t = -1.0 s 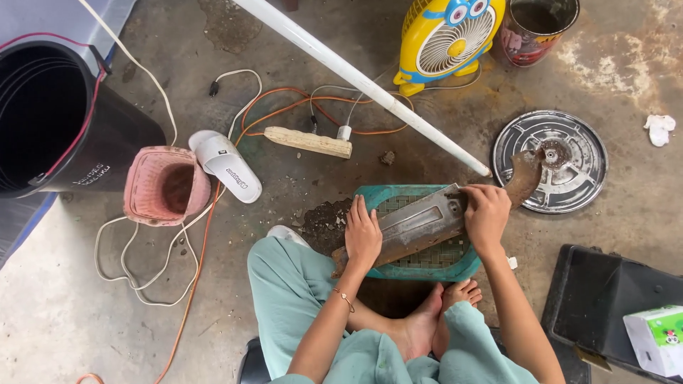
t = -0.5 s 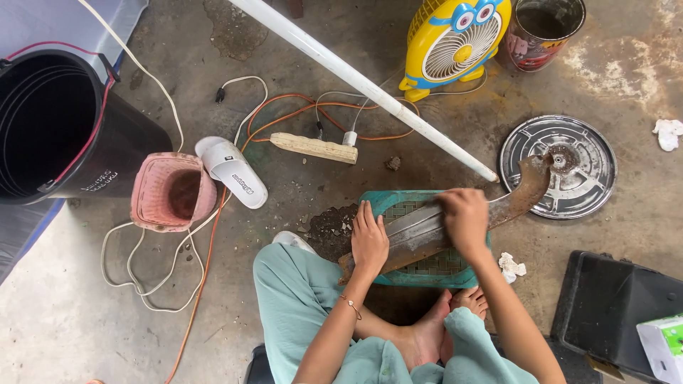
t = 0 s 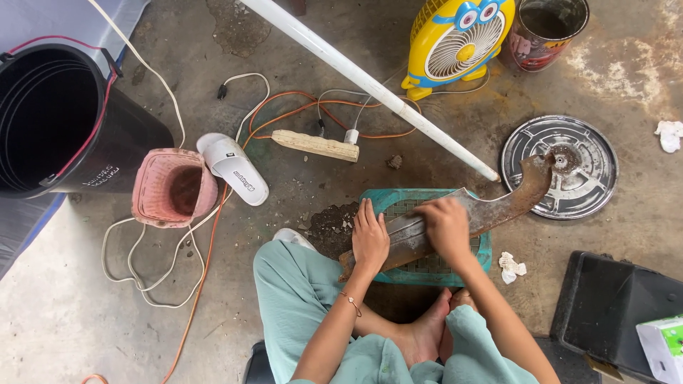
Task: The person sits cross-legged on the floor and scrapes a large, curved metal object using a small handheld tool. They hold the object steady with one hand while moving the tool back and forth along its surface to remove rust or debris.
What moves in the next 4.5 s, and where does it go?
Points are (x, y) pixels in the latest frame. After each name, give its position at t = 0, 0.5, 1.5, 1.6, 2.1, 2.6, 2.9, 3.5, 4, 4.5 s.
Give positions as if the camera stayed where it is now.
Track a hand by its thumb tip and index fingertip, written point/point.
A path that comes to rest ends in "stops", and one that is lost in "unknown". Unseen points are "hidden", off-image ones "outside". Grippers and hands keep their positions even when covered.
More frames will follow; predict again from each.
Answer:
small dark scraping tool: (411, 212) (397, 221) (453, 197) (436, 203) (452, 193) (394, 222) (449, 187) (419, 205) (451, 186) (423, 203)
right hand: (428, 211)/(414, 213) (415, 223)/(400, 222) (469, 203)/(457, 198) (452, 207)/(438, 204) (468, 198)/(455, 194) (412, 224)/(398, 223) (467, 193)/(455, 188) (433, 207)/(421, 205) (468, 191)/(456, 187) (437, 207)/(422, 203)

